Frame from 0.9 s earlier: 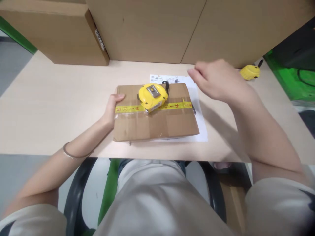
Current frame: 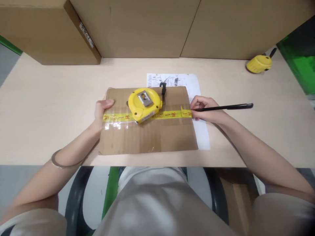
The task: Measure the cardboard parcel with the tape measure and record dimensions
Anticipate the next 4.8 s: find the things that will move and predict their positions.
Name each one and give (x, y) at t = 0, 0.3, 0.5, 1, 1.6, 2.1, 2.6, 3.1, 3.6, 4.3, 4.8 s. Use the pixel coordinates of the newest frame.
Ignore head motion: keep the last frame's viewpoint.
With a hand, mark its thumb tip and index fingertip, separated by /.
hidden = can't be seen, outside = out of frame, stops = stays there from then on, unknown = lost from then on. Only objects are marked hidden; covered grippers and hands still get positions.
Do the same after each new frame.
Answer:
yellow tape measure: (145, 104) (145, 104) (145, 104) (145, 104) (145, 104) (145, 104) (145, 104) (145, 104) (145, 104) (159, 103) (107, 96)
black pen: (224, 108) (222, 105) (223, 104) (223, 104) (224, 103) (225, 103) (225, 103) (214, 88) (196, 101) stops
left hand: (114, 100)/(123, 91) (115, 100)/(118, 96) (114, 100)/(119, 96) (112, 100)/(117, 99) (114, 100)/(118, 97) (113, 100)/(122, 98) (113, 99)/(128, 101) (112, 100)/(123, 99) (114, 97)/(124, 97) (113, 97)/(120, 97) (80, 91)/(110, 96)
right hand: (183, 114)/(193, 110) (183, 116)/(195, 113) (183, 116)/(195, 114) (183, 116)/(196, 113) (185, 115)/(196, 113) (185, 115)/(196, 113) (186, 116)/(196, 114) (189, 99)/(205, 108) (199, 78)/(200, 87) (154, 122)/(153, 94) (97, 107)/(78, 87)

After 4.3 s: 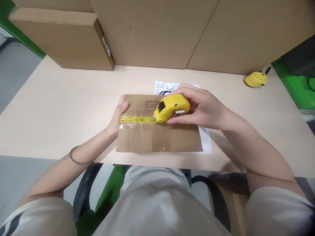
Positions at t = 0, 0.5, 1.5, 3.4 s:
taped SF cardboard parcel: (159, 126) (161, 129) (161, 133) (161, 124)
yellow tape measure: (172, 108) (134, 99) (134, 114) (197, 116)
left hand: (129, 100)/(134, 101) (103, 93)/(126, 99) (122, 111)/(130, 106) (153, 186)/(167, 172)
right hand: (167, 124)/(167, 100) (127, 107)/(112, 91) (131, 120)/(117, 110) (193, 125)/(183, 111)

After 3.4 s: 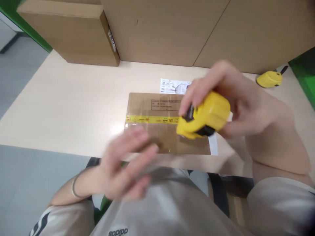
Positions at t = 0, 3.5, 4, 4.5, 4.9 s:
taped SF cardboard parcel: (166, 123) hidden (175, 121) (169, 123) (164, 123)
yellow tape measure: (206, 117) hidden (154, 61) (171, 117) (170, 122)

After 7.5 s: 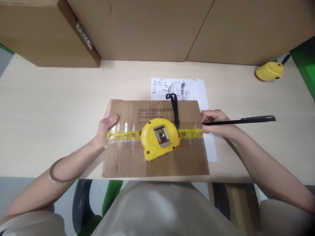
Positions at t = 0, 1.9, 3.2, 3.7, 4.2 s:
taped SF cardboard parcel: (156, 138) (155, 140) (157, 139) (158, 146) (154, 137)
yellow tape measure: (160, 138) (160, 138) hidden (143, 126) (189, 180)
black pen: (239, 121) (199, 108) (195, 99) stops
left hand: (121, 116)/(122, 99) (118, 120)/(118, 100) (123, 125)/(129, 115) (95, 108)/(126, 114) (152, 218)/(161, 176)
right hand: (192, 130)/(205, 128) (201, 107)/(210, 115) unknown

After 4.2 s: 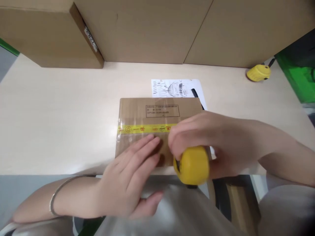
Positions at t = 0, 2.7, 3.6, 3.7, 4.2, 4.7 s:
taped SF cardboard parcel: (160, 128) hidden (157, 135) (155, 132) (149, 123) (147, 125)
yellow tape measure: (193, 165) hidden (165, 97) (155, 118) (146, 125) (146, 125)
black pen: (196, 95) (196, 95) (196, 95) (196, 95) (202, 104) (242, 80)

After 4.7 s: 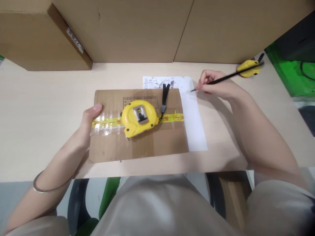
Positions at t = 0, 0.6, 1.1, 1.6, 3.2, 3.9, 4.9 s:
taped SF cardboard parcel: (138, 125) (130, 130) (130, 131) (132, 132) (133, 131) hidden hidden
black pen: (227, 77) (216, 95) (218, 124) (219, 123) (222, 120) (222, 119) (178, 96)
left hand: (93, 104)/(113, 109) (93, 109)/(102, 112) (93, 110)/(76, 113) (97, 110)/(83, 115) (99, 111)/(85, 117) unknown
right hand: (192, 86)/(202, 85) (182, 93)/(188, 97) (182, 126)/(192, 129) (183, 126)/(193, 128) (183, 126)/(196, 128) (183, 127)/(196, 128) (175, 108)/(172, 94)

